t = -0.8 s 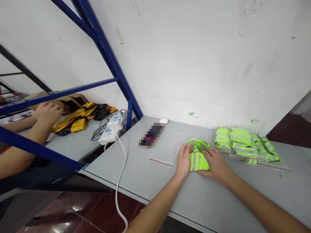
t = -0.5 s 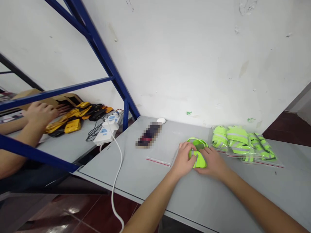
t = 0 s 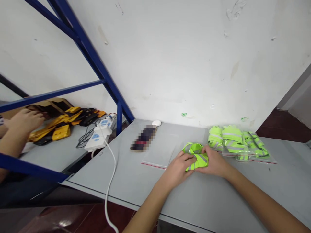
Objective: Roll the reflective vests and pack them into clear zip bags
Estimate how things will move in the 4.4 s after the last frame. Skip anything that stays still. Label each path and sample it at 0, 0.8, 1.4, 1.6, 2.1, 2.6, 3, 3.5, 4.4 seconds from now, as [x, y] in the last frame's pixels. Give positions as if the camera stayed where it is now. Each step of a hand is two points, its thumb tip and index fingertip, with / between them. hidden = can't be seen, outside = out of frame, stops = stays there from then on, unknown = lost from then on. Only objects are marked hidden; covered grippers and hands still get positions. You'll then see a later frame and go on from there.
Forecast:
neon yellow reflective vest: [196, 157] [195, 159] [197, 167] [199, 167] [200, 166] [196, 164] [198, 165] [198, 163] [188, 194]
left hand: [193, 169]/[198, 162] [198, 167]/[194, 149] [200, 186]/[198, 153] [196, 173]/[201, 157] [197, 172]/[201, 161] [194, 170]/[198, 156] [196, 171]/[198, 158] [163, 171]/[166, 162] unknown
right hand: [198, 169]/[201, 155] [199, 152]/[199, 152] [203, 172]/[196, 159] [205, 170]/[198, 160] [205, 167]/[199, 158] [203, 166]/[199, 160] [201, 166]/[197, 159] [203, 165]/[198, 159] [192, 188]/[185, 188]

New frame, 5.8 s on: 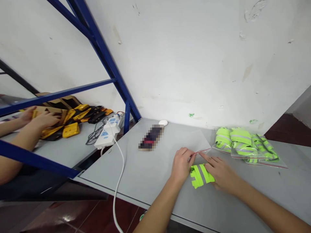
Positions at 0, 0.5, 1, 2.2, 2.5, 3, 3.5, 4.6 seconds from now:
neon yellow reflective vest: [202, 175] [202, 171] [205, 166] [207, 152] [207, 152] [208, 158] [207, 170] [191, 147]
clear zip bag with red seal: [195, 142] [199, 143] [200, 142] [188, 141] [196, 143] [198, 146] [195, 148] [190, 145]
left hand: [195, 153]/[195, 158] [191, 153]/[195, 154] [193, 157]/[195, 153] [199, 157]/[202, 157] [204, 163]/[204, 160] [203, 160]/[204, 162] [198, 162]/[202, 167] [191, 161]/[196, 153]
right hand: [215, 177]/[207, 172] [212, 176]/[206, 170] [217, 172]/[205, 160] [217, 158]/[208, 151] [211, 159]/[205, 150] [210, 163]/[208, 161] [215, 194]/[207, 160] [199, 163]/[199, 167]

